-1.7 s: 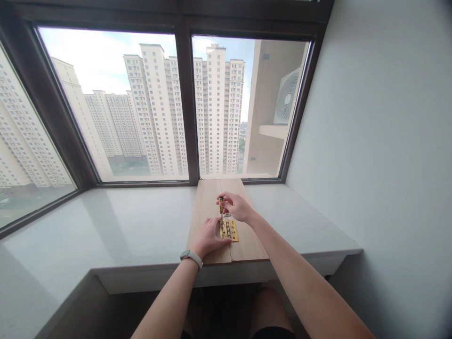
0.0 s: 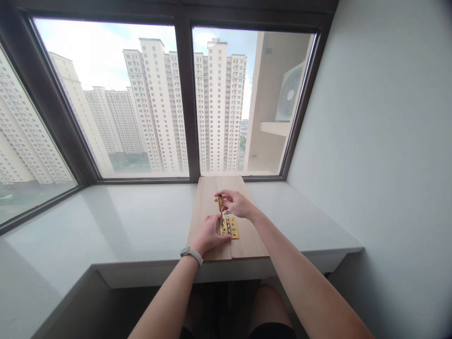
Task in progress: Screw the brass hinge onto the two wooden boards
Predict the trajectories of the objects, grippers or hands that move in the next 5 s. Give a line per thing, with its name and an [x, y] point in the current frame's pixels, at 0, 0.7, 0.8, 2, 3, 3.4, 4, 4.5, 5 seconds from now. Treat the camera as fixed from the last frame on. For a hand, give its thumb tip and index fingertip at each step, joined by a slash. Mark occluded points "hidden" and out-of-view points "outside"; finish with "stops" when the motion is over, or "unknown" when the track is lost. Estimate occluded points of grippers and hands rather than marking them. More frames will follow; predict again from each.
yellow and black screwdriver: [221, 207] [223, 207] [221, 207] [222, 206] [224, 206] [234, 194] [233, 197] [231, 196] [226, 198]
right hand: [220, 202]/[215, 198] [221, 201]/[219, 197] [220, 203]/[216, 199] [222, 201]/[219, 199] [223, 199]/[221, 198] [235, 187]/[236, 186] [234, 190]/[235, 191] [232, 189]/[233, 189] [228, 190]/[229, 190]

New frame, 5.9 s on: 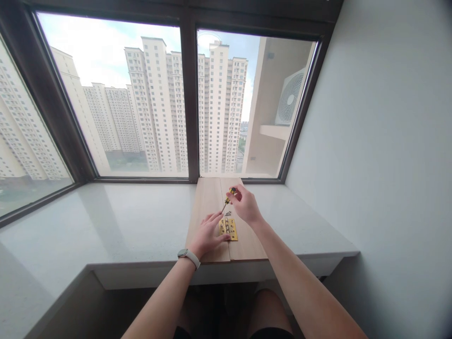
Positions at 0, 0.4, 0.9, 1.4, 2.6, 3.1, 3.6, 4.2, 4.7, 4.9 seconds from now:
yellow and black screwdriver: [227, 201] [236, 202] [235, 205] [236, 206] [238, 210] stops
left hand: [229, 235]/[226, 215] [231, 232]/[239, 222] [231, 234]/[238, 227] [228, 232]/[233, 220] [234, 243]/[227, 219] stops
right hand: [228, 193]/[229, 192] [234, 193]/[235, 194] [234, 197]/[235, 198] [234, 199]/[233, 195] [238, 204]/[241, 204] [240, 210]/[238, 209] [238, 208]/[238, 208] stops

